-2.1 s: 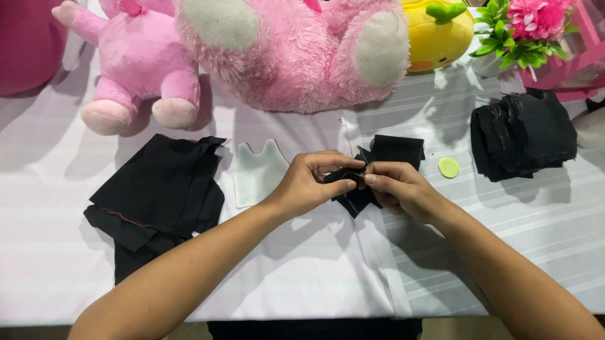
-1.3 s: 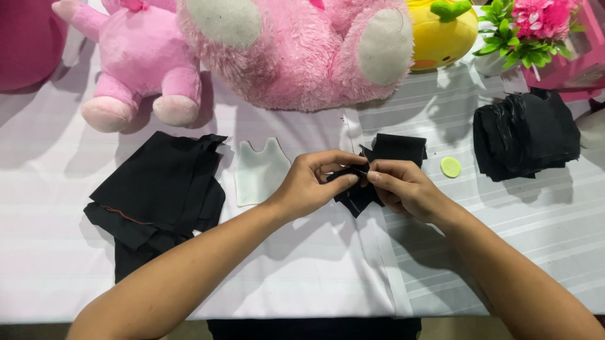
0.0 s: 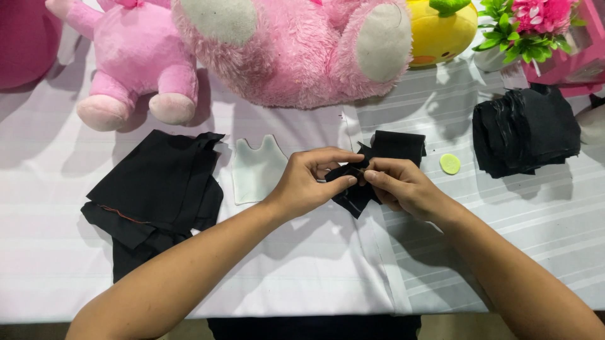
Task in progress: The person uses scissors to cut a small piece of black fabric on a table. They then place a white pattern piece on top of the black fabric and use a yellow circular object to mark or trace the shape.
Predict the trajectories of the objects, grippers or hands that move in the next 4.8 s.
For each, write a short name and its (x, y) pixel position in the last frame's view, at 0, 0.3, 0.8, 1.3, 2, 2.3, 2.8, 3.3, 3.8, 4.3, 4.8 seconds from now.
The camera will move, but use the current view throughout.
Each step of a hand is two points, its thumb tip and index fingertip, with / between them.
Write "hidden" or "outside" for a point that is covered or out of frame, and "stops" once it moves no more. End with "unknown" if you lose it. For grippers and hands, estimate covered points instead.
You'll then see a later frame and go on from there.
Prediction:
small black fabric piece: (352, 191) (357, 190) (360, 188) (343, 185) (337, 191) stops
small thread snip scissors: (367, 174) (394, 161) (398, 157) (391, 154) (389, 155) (387, 165) (370, 169) stops
left hand: (351, 177)/(357, 156) (350, 177)/(357, 151) (357, 179)/(360, 150) (346, 160)/(338, 147) (346, 166)/(356, 154) (346, 162)/(353, 148) (347, 160)/(351, 144) (355, 167)/(359, 147) stops
right hand: (369, 172)/(360, 185) (392, 160)/(382, 159) (378, 161)/(380, 160) (379, 158)/(378, 164) (375, 158)/(375, 160) (391, 163)/(374, 172) (374, 167)/(362, 182) (372, 166)/(359, 183) (371, 165)/(364, 187) (371, 166)/(360, 180) (371, 166)/(360, 180)

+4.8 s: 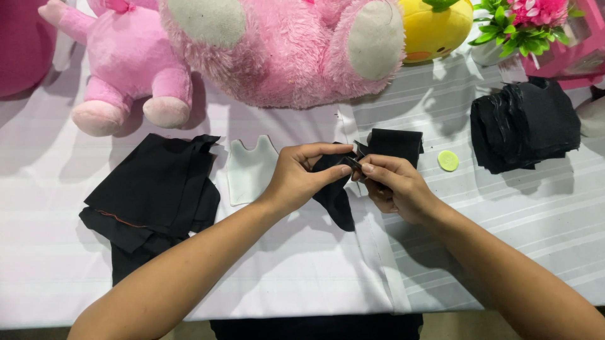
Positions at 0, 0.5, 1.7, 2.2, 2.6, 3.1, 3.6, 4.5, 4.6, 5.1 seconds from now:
small black fabric piece: (334, 194) (335, 194) (339, 192) (326, 171) (330, 174) (324, 182) (325, 179) (330, 192) stops
small thread snip scissors: (363, 167) (362, 166) (397, 152) (392, 161) (388, 164) (379, 168) (376, 174) (362, 175) stops
left hand: (349, 169)/(351, 145) (352, 171)/(356, 145) (351, 177)/(354, 146) (333, 148)/(324, 128) (331, 151)/(332, 143) (341, 164)/(347, 152) (340, 162)/(345, 147) (351, 185)/(359, 160) stops
right hand: (366, 165)/(356, 179) (366, 165)/(354, 179) (380, 152)/(377, 157) (374, 163)/(373, 169) (371, 166)/(371, 172) (365, 173)/(366, 175) (377, 166)/(362, 185) (363, 172)/(377, 197) stops

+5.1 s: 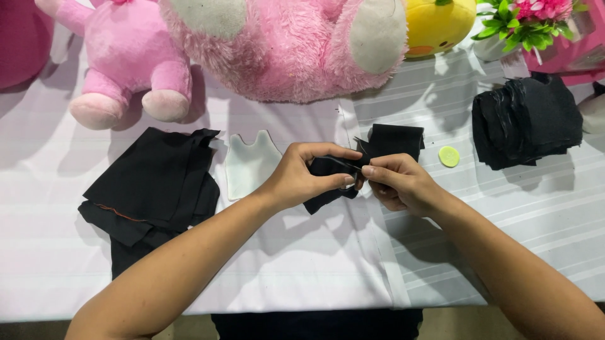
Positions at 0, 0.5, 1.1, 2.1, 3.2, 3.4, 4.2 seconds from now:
small thread snip scissors: (362, 170) (361, 171) (360, 171) (369, 168) (369, 173) (376, 174) (363, 171)
left hand: (353, 181)/(360, 155) (356, 183)/(364, 155) (354, 184)/(363, 155) (333, 155)/(343, 144) (348, 179)/(360, 154) stops
right hand: (364, 166)/(376, 191) (363, 168)/(370, 189) (362, 169)/(370, 189) (370, 161)/(366, 179) (369, 170)/(370, 189) stops

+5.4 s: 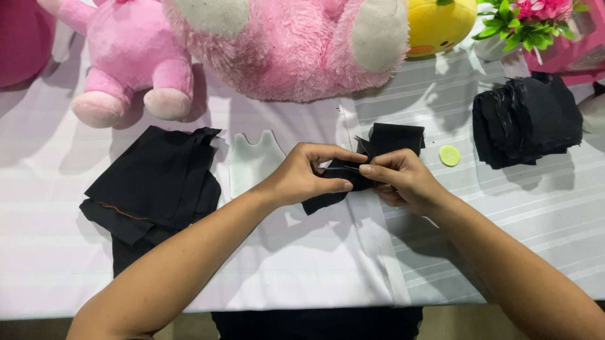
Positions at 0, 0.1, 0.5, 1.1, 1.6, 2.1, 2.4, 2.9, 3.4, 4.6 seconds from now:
small black fabric piece: (337, 189) (337, 189) (337, 189) (337, 188) (337, 189) (337, 188) (338, 188) (345, 178) (335, 182) (330, 183)
small thread snip scissors: (362, 170) (362, 170) (361, 171) (359, 174) (358, 176) (361, 176) (378, 157) (407, 147) (400, 143) (371, 162)
left hand: (349, 183)/(362, 154) (350, 184)/(363, 155) (350, 185)/(363, 155) (351, 187)/(366, 157) (352, 188)/(368, 157) (351, 187)/(366, 153) (352, 188)/(367, 152) (343, 162)/(345, 153) (339, 153)/(351, 147) (345, 162)/(352, 144)
right hand: (365, 169)/(377, 187) (365, 169)/(377, 188) (364, 169)/(377, 187) (363, 172)/(381, 188) (361, 175)/(378, 190) (365, 176)/(376, 190) (362, 167)/(364, 157) (385, 149)/(388, 152) (383, 149)/(383, 154) (372, 159)/(360, 165)

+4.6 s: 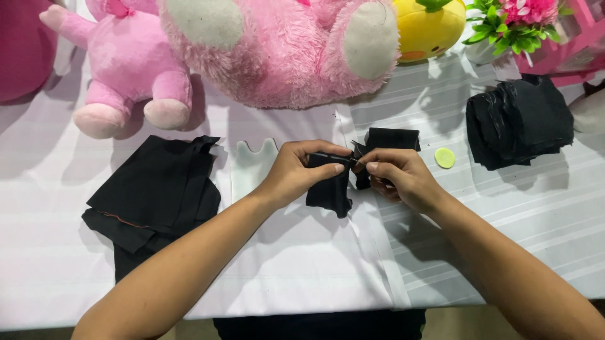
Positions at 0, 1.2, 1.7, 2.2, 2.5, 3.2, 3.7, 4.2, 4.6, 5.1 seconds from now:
left hand: (342, 167)/(349, 149) (345, 175)/(351, 154) (346, 175)/(354, 154) (345, 174)/(354, 153) (347, 176)/(356, 155) (348, 181)/(357, 159) (350, 185)/(359, 164) stops
right hand: (369, 164)/(357, 170) (367, 164)/(361, 180) (367, 166)/(361, 180) (365, 166)/(360, 181) (366, 167)/(362, 183) (367, 167)/(361, 180) (367, 171)/(363, 185) (365, 170)/(368, 187) (363, 170)/(362, 185) (365, 172)/(360, 186)

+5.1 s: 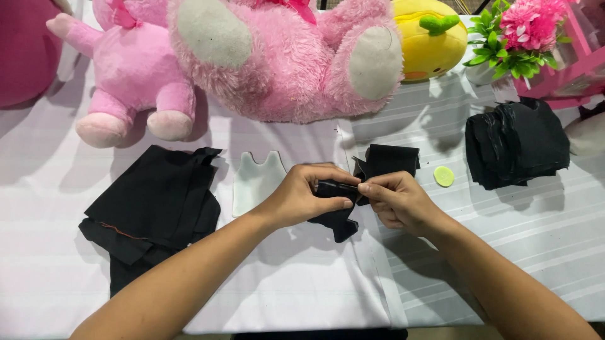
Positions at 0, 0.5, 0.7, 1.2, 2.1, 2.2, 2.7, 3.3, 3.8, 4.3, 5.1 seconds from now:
small black fabric piece: (334, 213) (334, 214) (334, 214) (334, 216) (334, 216) (334, 216) (335, 217) (333, 215) (334, 211) (343, 201) (345, 200)
small thread snip scissors: (360, 189) (358, 189) (358, 189) (356, 190) (356, 190) (355, 191) (354, 192) (369, 184) (374, 174) (400, 166) (403, 147)
left hand: (350, 205)/(359, 181) (350, 205)/(358, 182) (350, 205)/(358, 180) (351, 206)/(359, 180) (351, 207)/(360, 180) (352, 208)/(360, 180) (352, 208)/(360, 180) (348, 204)/(356, 173) (350, 199)/(356, 165) (343, 182)/(340, 166) (347, 183)/(354, 159)
right hand: (365, 188)/(360, 202) (363, 188)/(357, 201) (363, 188)/(361, 202) (360, 190)/(362, 206) (360, 190)/(364, 207) (359, 191)/(364, 207) (358, 191)/(363, 207) (372, 191)/(373, 198) (364, 184)/(367, 174) (390, 166)/(384, 171) (399, 151)/(390, 156)

